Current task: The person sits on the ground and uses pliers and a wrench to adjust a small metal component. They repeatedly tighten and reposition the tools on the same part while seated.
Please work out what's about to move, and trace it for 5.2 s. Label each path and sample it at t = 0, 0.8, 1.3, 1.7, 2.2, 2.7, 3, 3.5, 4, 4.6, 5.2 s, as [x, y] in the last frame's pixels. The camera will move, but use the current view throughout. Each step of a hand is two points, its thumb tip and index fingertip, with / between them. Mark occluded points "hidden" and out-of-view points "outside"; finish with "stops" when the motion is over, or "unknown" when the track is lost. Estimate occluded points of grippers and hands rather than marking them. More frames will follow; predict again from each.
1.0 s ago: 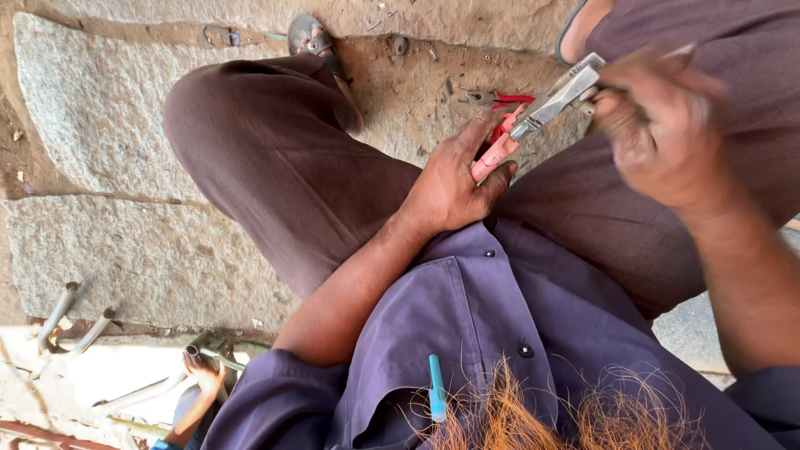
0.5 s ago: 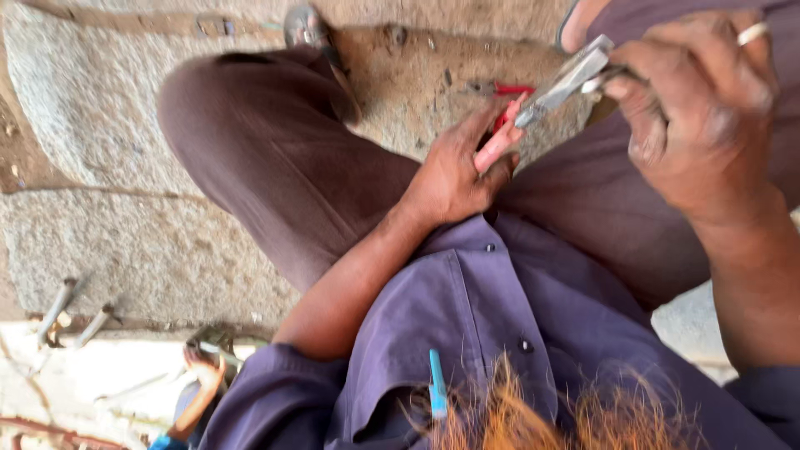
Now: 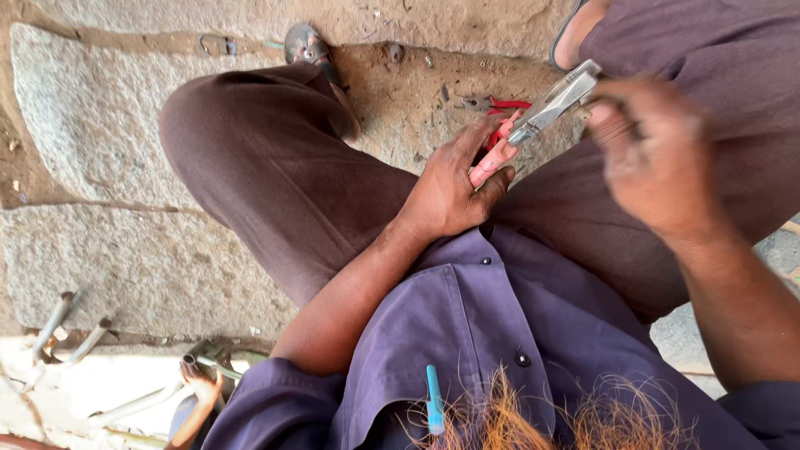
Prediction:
small silver open-ended wrench: [611, 112] [617, 151] [638, 144] [613, 170] [616, 155] [615, 155] stops
left hand: [514, 170]/[505, 109] [515, 174]/[503, 114] [521, 176]/[510, 122] [518, 179]/[509, 126] [518, 177]/[507, 123] [518, 177]/[509, 123] [515, 178]/[507, 122] [516, 179]/[508, 122] [518, 181]/[508, 123] [523, 179]/[515, 117] [527, 174]/[518, 113]
right hand: [578, 113]/[584, 113] [574, 108]/[588, 107] [589, 100]/[577, 123] [580, 120]/[595, 113] [616, 101]/[577, 123] [590, 110]/[576, 123] [596, 104]/[583, 123] [608, 98]/[585, 116] [601, 100]/[587, 126] [602, 108]/[589, 124] [610, 103]/[589, 124]

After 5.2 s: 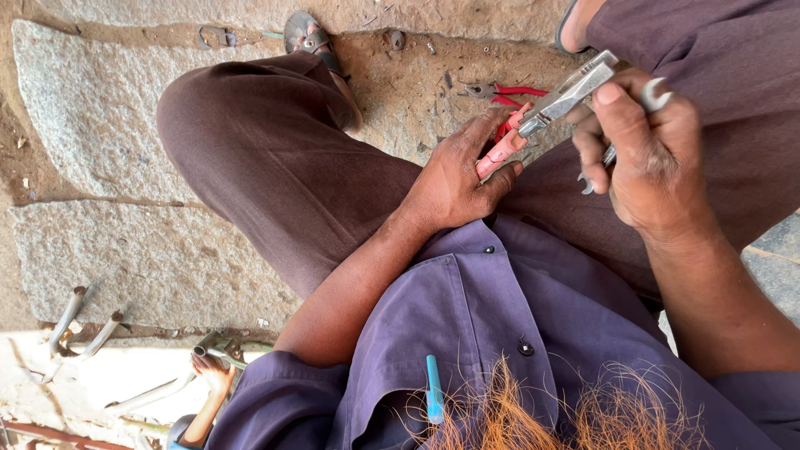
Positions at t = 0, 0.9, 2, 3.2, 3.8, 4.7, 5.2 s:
small silver open-ended wrench: [621, 138] [628, 126] [577, 163] [571, 168] [646, 95] [575, 174] [595, 119]
small metal component: hidden [592, 101] [602, 116] [603, 117] [608, 115] hidden hidden
right hand: [615, 90]/[593, 113] [625, 93]/[604, 102] [570, 150]/[541, 160] [585, 152]/[565, 169] [593, 106]/[614, 104] [586, 155]/[561, 176] [590, 132]/[583, 134]

